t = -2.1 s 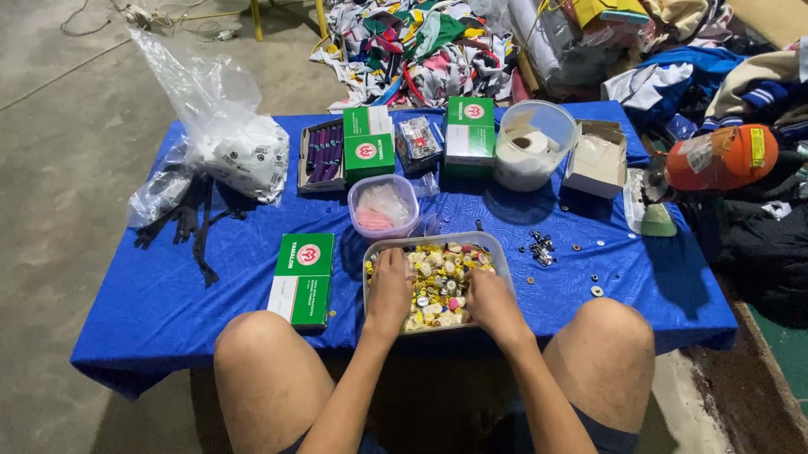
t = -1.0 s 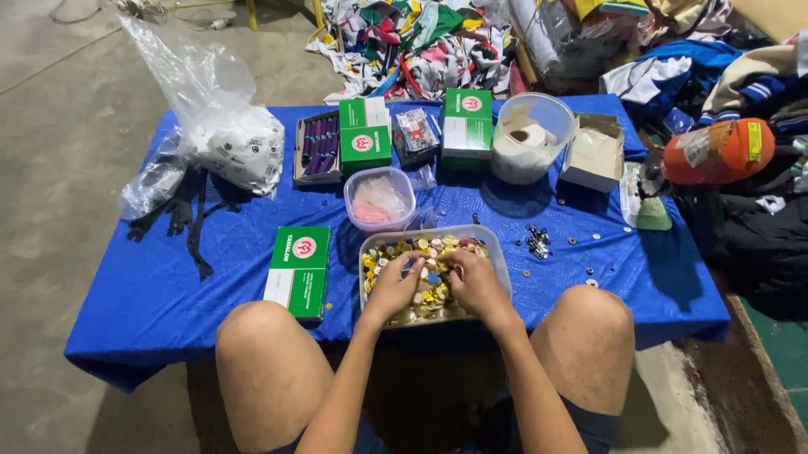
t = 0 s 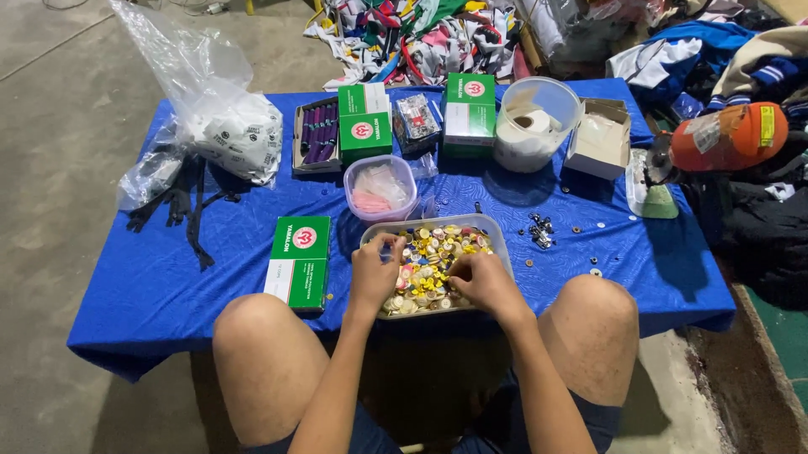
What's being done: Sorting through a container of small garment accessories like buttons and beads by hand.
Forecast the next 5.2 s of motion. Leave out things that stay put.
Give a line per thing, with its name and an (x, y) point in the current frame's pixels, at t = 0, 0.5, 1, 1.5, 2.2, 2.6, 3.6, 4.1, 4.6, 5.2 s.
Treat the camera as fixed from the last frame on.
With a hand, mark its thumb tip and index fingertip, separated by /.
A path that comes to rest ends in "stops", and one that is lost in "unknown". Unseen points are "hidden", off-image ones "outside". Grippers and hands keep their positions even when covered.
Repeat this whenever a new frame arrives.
small clear bag of blue buttons: (389, 251) (409, 257) (415, 263) (403, 268) (422, 269) (402, 261) (400, 261) (418, 266) (408, 259) (405, 259)
left hand: (405, 238)/(405, 245) (396, 264)/(401, 254) (427, 264)/(427, 261) (415, 266)/(421, 262) (424, 274)/(429, 269) (419, 265)/(424, 259) (413, 257)/(414, 253) (421, 263)/(423, 262) (427, 255)/(427, 251) (424, 250)/(426, 243)
right hand: (450, 282)/(446, 277) (421, 262)/(414, 254) (434, 265)/(430, 252) (446, 267)/(432, 253) (440, 274)/(435, 264) (444, 257)/(436, 250) (452, 261)/(446, 252) (435, 263)/(433, 258) (431, 258)/(431, 253) (437, 250)/(437, 246)

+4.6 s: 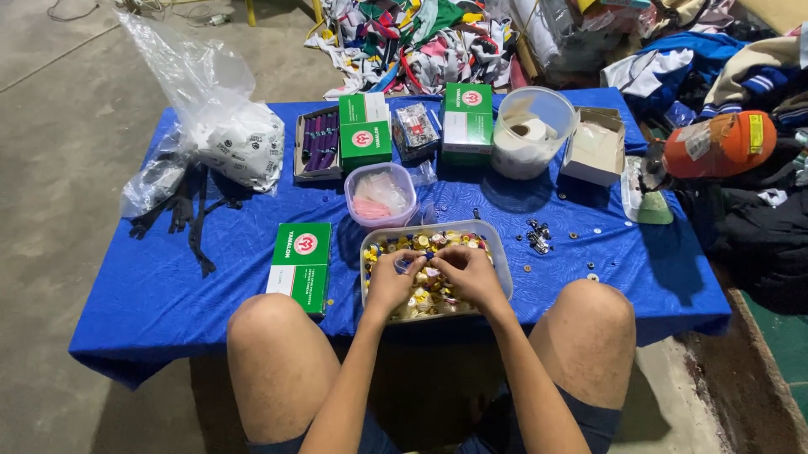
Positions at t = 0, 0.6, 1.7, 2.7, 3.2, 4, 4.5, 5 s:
left hand: (425, 259)/(425, 256) (423, 255)/(424, 248) (431, 257)/(434, 246) (415, 268)/(416, 251) (414, 263)/(422, 256) (429, 264)/(430, 260) (425, 263)/(424, 260) (423, 260)/(415, 236)
right hand: (429, 262)/(429, 258) (435, 255)/(436, 251) (445, 256)/(448, 256) (440, 269)/(440, 263) (452, 271)/(448, 264) (444, 269)/(445, 265) (431, 267)/(433, 262) (442, 260)/(444, 255)

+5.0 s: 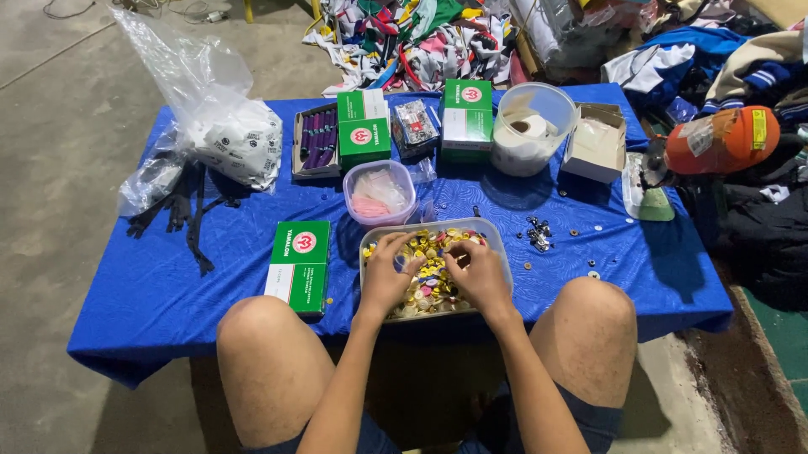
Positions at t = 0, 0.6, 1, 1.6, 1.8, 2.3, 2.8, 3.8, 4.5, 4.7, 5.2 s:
small clear bag of blue buttons: (403, 260) (414, 269) (413, 267) (408, 264) (406, 266) (416, 263) (415, 266) (401, 263) (418, 265) (418, 262) (419, 273)
left hand: (424, 258)/(416, 233) (425, 276)/(429, 256) (420, 272)/(425, 254) (422, 265)/(415, 258) (417, 269)/(416, 266) (422, 260)/(426, 250) (424, 265)/(426, 256) (421, 258)/(416, 260) (429, 268)/(430, 262) (425, 263)/(427, 260) (429, 280)/(427, 270)
right hand: (443, 257)/(446, 253) (435, 254)/(434, 247) (426, 261)/(416, 255) (442, 270)/(441, 258) (436, 267)/(435, 261) (441, 262)/(441, 258) (428, 273)/(425, 267) (430, 285)/(430, 280) (445, 266)/(442, 255) (445, 258)/(440, 253) (444, 273)/(438, 262)

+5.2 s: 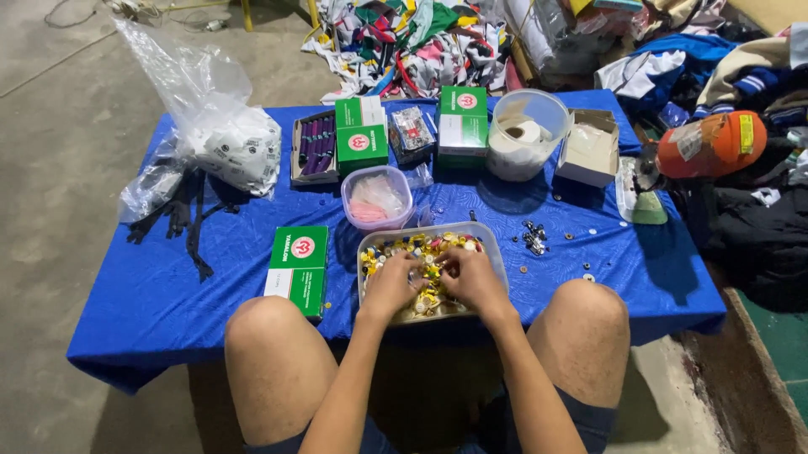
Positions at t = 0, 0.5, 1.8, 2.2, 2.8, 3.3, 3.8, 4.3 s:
small clear bag of blue buttons: (415, 276) (412, 265) (403, 264) (400, 264) (412, 263) (418, 262) (419, 261) (459, 194)
left hand: (425, 282)/(423, 273) (415, 264)/(416, 264) (424, 259)/(422, 254) (423, 258)/(419, 253) (429, 262)/(426, 246) (426, 268)/(434, 240) (425, 278)/(422, 251) (425, 272)/(406, 281)
right hand: (440, 276)/(434, 265) (445, 274)/(440, 271) (429, 258)/(427, 252) (433, 255)/(430, 245) (432, 251)/(428, 241) (417, 269)/(410, 250) (422, 265)/(429, 248) (467, 192)/(470, 190)

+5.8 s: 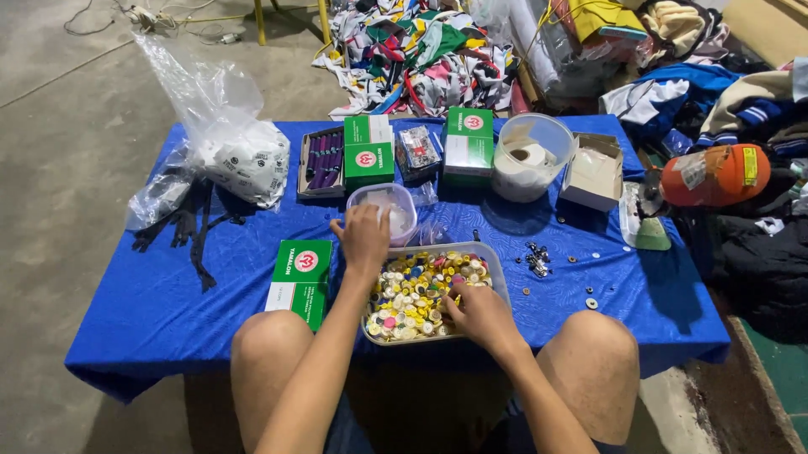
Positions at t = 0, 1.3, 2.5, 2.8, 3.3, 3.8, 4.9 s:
small clear plastic bag: hidden (431, 272) (437, 279) (424, 298) (427, 296) (421, 287) (408, 281)
left hand: (389, 209)/(382, 213) (421, 272)/(418, 271) (419, 273)/(420, 278) (396, 259)/(412, 287) (433, 284)/(444, 287) (442, 296)/(436, 264) (426, 279)/(416, 274)
right hand: (446, 300)/(452, 303) (445, 276)/(452, 278) (456, 275)/(458, 274) (446, 290)/(446, 281) (433, 296)/(430, 289) (445, 270)/(435, 282) (444, 305)/(440, 292)

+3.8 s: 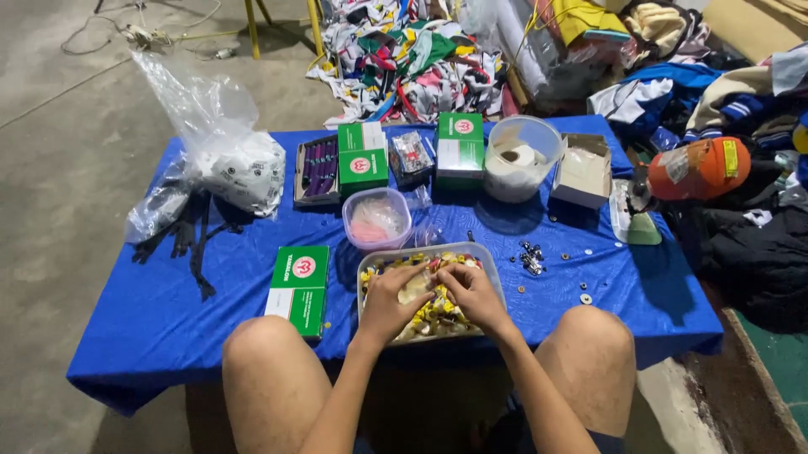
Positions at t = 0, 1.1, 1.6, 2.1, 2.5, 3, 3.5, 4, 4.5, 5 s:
small clear plastic bag: (415, 284) (403, 279) (405, 283) (379, 267) (414, 273) (405, 286) (381, 259) (368, 276) (407, 276) (407, 275)
left hand: (436, 293)/(430, 261) (420, 276)/(410, 272) (420, 275)/(414, 276) (385, 256)/(388, 255) (433, 276)/(413, 254) (425, 293)/(418, 260) (387, 248)/(388, 245) (381, 267)/(382, 264) (427, 270)/(416, 261) (427, 281)/(411, 257)
right hand: (438, 266)/(428, 279) (439, 301)/(435, 289) (441, 291)/(434, 285) (418, 298)/(409, 287) (443, 268)/(439, 265) (420, 280)/(416, 277) (424, 326)/(421, 319) (399, 331)/(401, 318) (428, 271)/(429, 266) (442, 265)/(439, 258)

